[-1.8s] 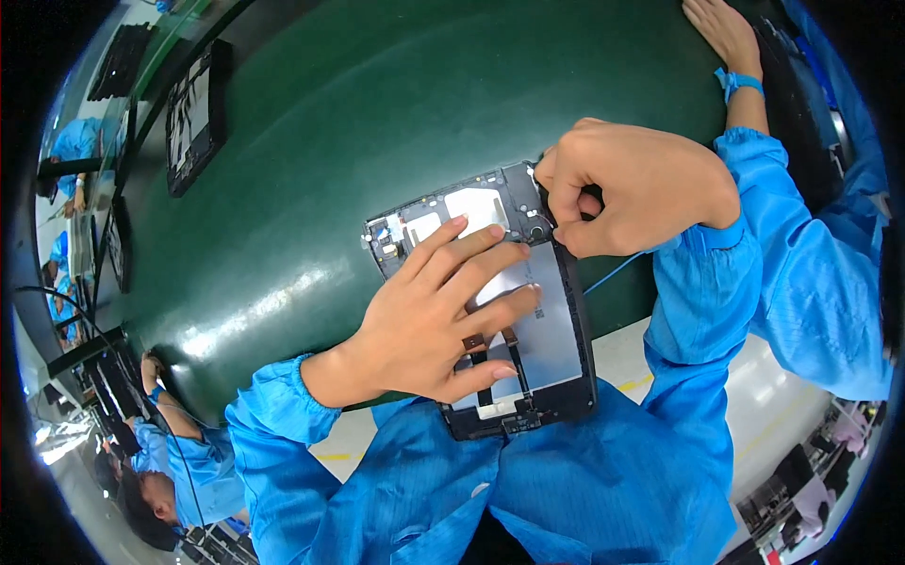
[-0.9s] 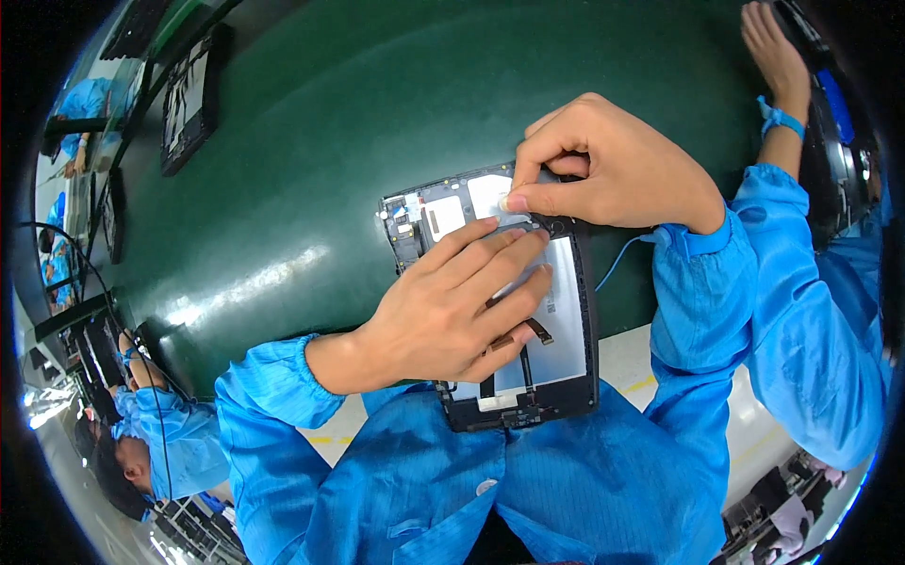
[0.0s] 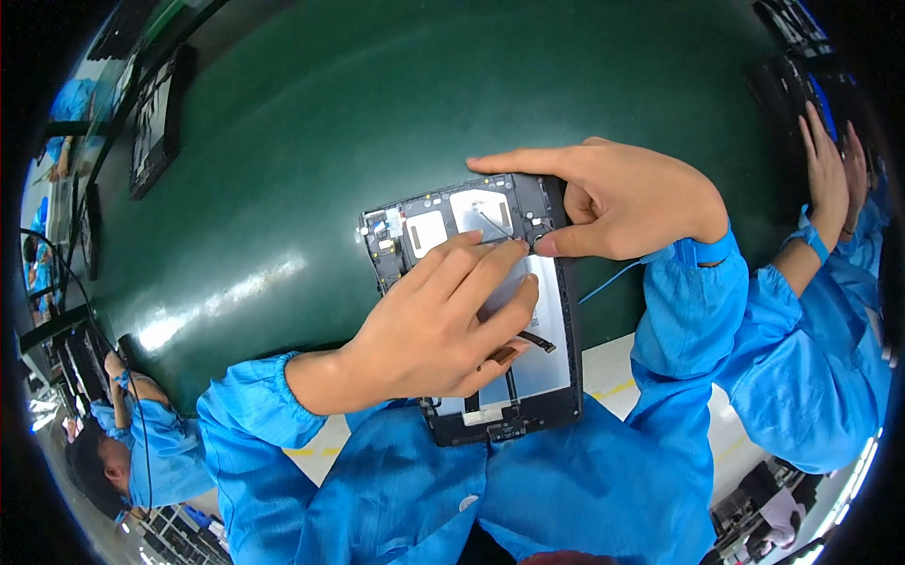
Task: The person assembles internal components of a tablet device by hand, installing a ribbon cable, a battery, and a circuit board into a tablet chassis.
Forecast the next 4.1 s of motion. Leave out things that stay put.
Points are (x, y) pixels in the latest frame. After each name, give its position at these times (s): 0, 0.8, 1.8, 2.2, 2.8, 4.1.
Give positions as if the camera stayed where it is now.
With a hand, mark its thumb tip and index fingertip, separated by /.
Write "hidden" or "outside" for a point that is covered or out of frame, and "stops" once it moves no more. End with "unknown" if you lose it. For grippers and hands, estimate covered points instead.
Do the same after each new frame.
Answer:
open black tablet chassis: (481, 308) (486, 291) (397, 308) (413, 303) (412, 321) (370, 313)
left hand: (498, 349)/(532, 288) (506, 331)/(533, 272) (429, 339)/(444, 280) (319, 402)/(304, 385) (372, 427)/(377, 384) (349, 421)/(348, 384)
right hand: (553, 244)/(491, 171) (553, 233)/(492, 178) (450, 242)/(398, 189) (478, 229)/(419, 172) (395, 306)/(358, 307) (380, 326)/(358, 335)

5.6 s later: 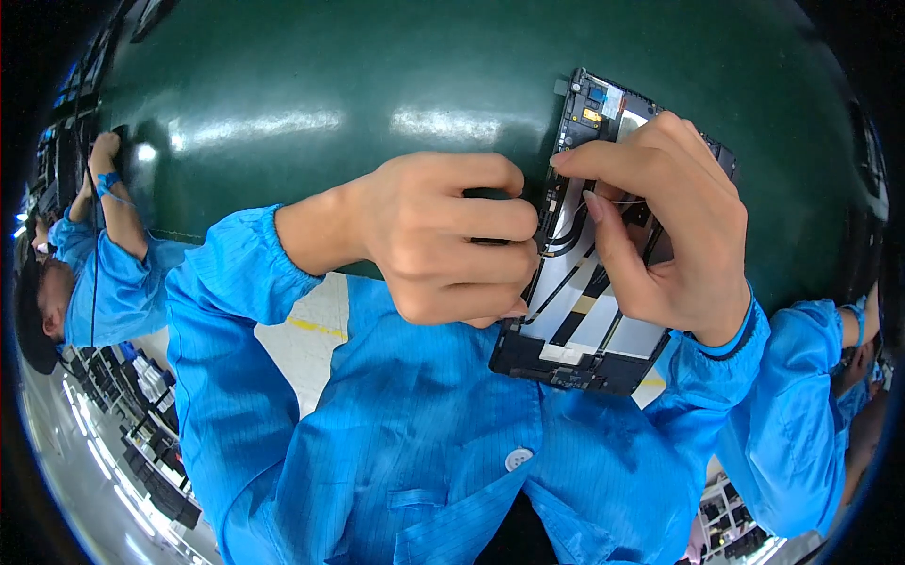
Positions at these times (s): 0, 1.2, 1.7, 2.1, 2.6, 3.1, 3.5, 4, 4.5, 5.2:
open black tablet chassis: (611, 240) (616, 248) (623, 234) (621, 230) (624, 231) (622, 227) (623, 239) (616, 190) (670, 132) hidden
left hand: (516, 293)/(502, 261) (501, 255)/(511, 244) (530, 272)/(539, 224) (535, 256)/(544, 203) (521, 248)/(555, 159) (512, 254)/(559, 136) (511, 271)/(559, 147) (514, 336)/(574, 251) (621, 291)/(678, 249) unknown
right hand: (617, 195)/(577, 169) (603, 200)/(584, 176) (614, 178)/(603, 157) (623, 171)/(612, 152) (621, 160)/(613, 136) (619, 149)/(611, 121) (610, 150)/(607, 128) (725, 19)/(723, 2) (769, 24)/(768, 11) unknown

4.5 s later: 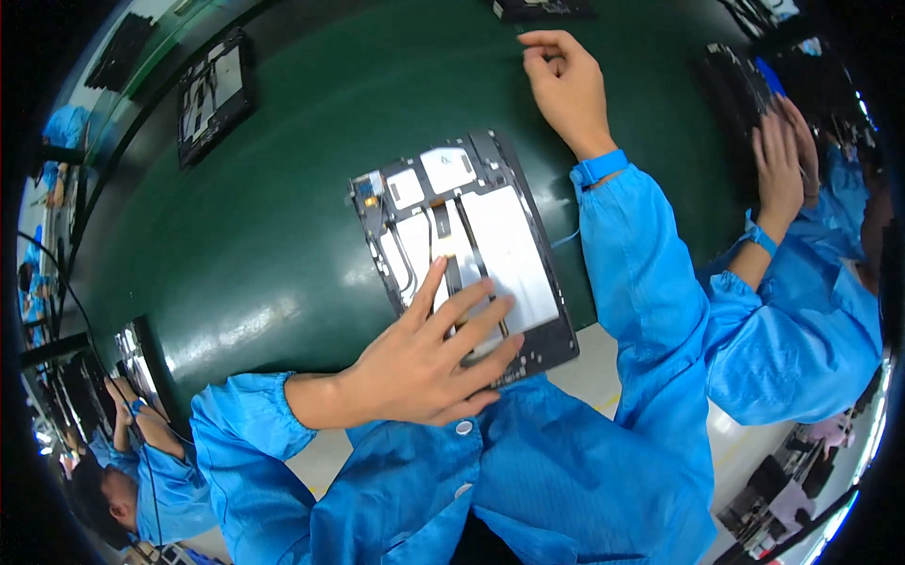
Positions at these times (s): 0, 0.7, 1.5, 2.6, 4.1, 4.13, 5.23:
open black tablet chassis: (464, 261) (320, 30) (272, 58) (142, 242) stops
open black tablet chassis: (542, 7) outside outside (386, 163) (380, 350) (381, 350) (395, 353)
left hand: (485, 393)/(509, 343) (320, 68)/(324, 32) (283, 86)/(299, 53) (295, 132)/(309, 109) (329, 324)/(335, 237) (329, 323)/(336, 236) (333, 330)/(344, 238)
right hand: (524, 56)/(519, 41) (490, 41)/(516, 21) (452, 61)/(468, 9) (403, 320)/(407, 306) (373, 270)/(393, 266) (373, 269)/(393, 266) (365, 260)/(383, 249)

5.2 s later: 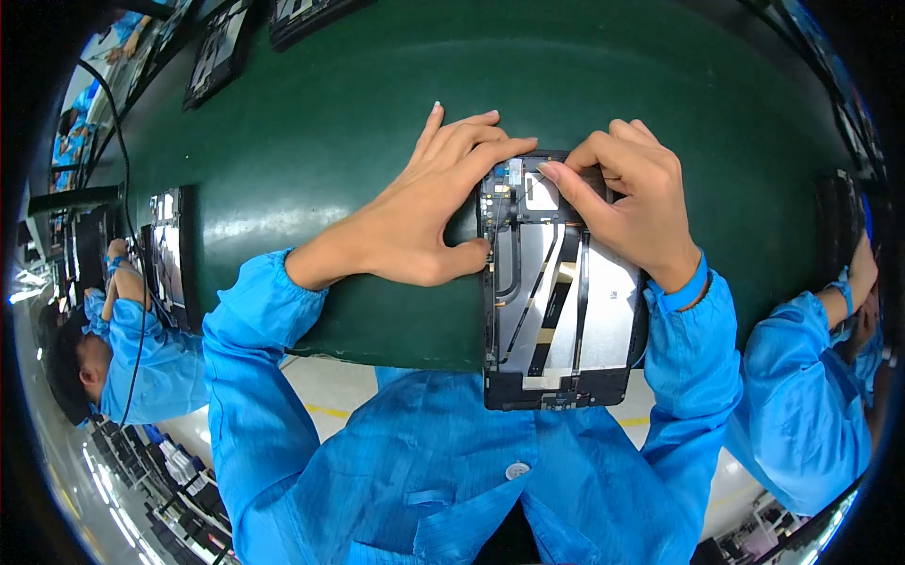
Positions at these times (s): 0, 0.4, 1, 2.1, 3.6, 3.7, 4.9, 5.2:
left hand: (464, 240)/(534, 145) (467, 239)/(535, 145) (477, 226)/(537, 147) (485, 224)/(519, 210) (504, 310)/(483, 233) (505, 308)/(483, 232) (529, 334)/(567, 274) (532, 324)/(559, 278)
right hand: (550, 176)/(573, 173) (550, 179)/(575, 176) (572, 225)/(593, 224) (557, 230)/(583, 228) (584, 217)/(616, 219) (586, 215)/(617, 217) (634, 233)/(648, 237) (636, 240)/(650, 242)

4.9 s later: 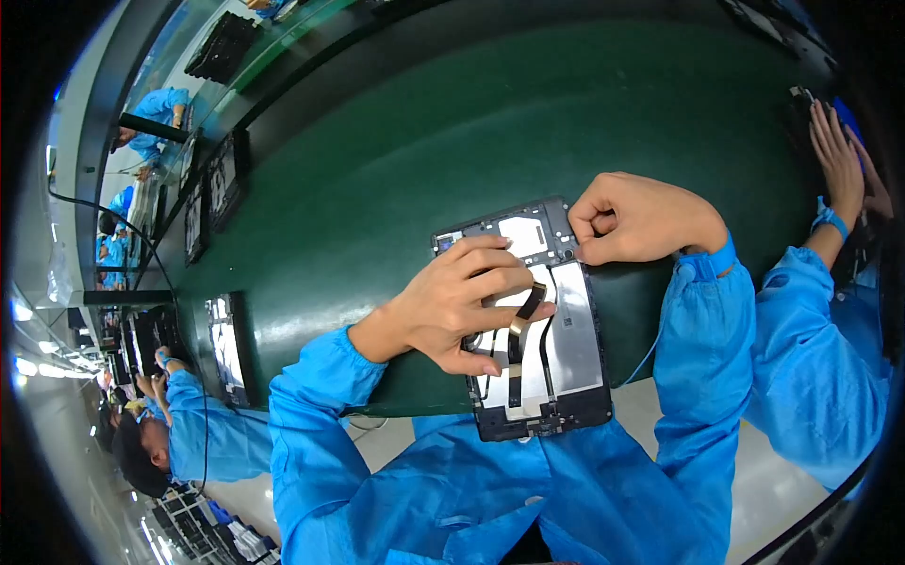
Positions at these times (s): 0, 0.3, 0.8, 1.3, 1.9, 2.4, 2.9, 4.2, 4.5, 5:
open black tablet chassis: (523, 319) (525, 319) (530, 319) (531, 323) (539, 322) (535, 311) (522, 306) (547, 303) (527, 305) (521, 312)
left hand: (503, 370)/(532, 312) (504, 361)/(525, 317) (493, 324)/(482, 305) (490, 347)/(512, 309) (488, 336)/(471, 322) (475, 306)/(476, 293) (517, 308)/(544, 272) (534, 299)/(545, 255) (550, 313)/(550, 263) (538, 312)/(554, 266)
right hand: (586, 256)/(603, 255) (589, 262)/(606, 259) (590, 263)/(604, 259) (573, 266)/(590, 256) (584, 264)/(597, 261) (586, 264)/(603, 256) (589, 256)/(604, 251) (584, 248)/(599, 242) (566, 231)/(584, 231) (534, 240)/(549, 239)

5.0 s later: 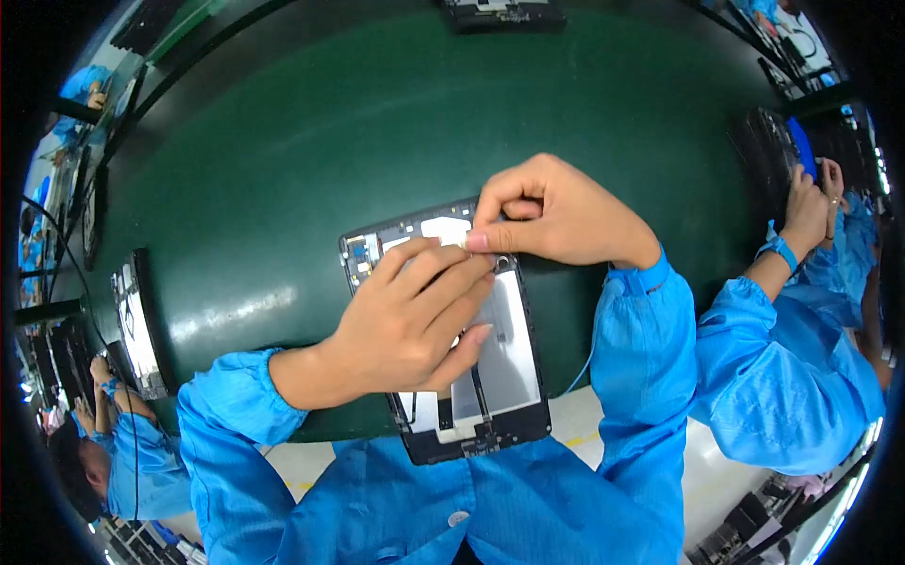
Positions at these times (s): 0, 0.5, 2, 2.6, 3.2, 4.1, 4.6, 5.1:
open black tablet chassis: (450, 332) (451, 334) (462, 332) (443, 336) (448, 343) (436, 345) (442, 343) (443, 342)
left hand: (467, 329)/(487, 280) (469, 327)/(481, 287) (468, 319)/(487, 281) (462, 321)/(482, 282) (359, 352)/(367, 329) (374, 369)/(378, 349) (420, 377)/(441, 291) (419, 371)/(439, 292)
right hand: (466, 252)/(480, 249) (515, 271)/(466, 197) (496, 264)/(465, 208) (494, 264)/(461, 204) (516, 270)/(475, 203) (480, 253)/(494, 248) (493, 251)/(507, 249) (502, 239)/(505, 222)

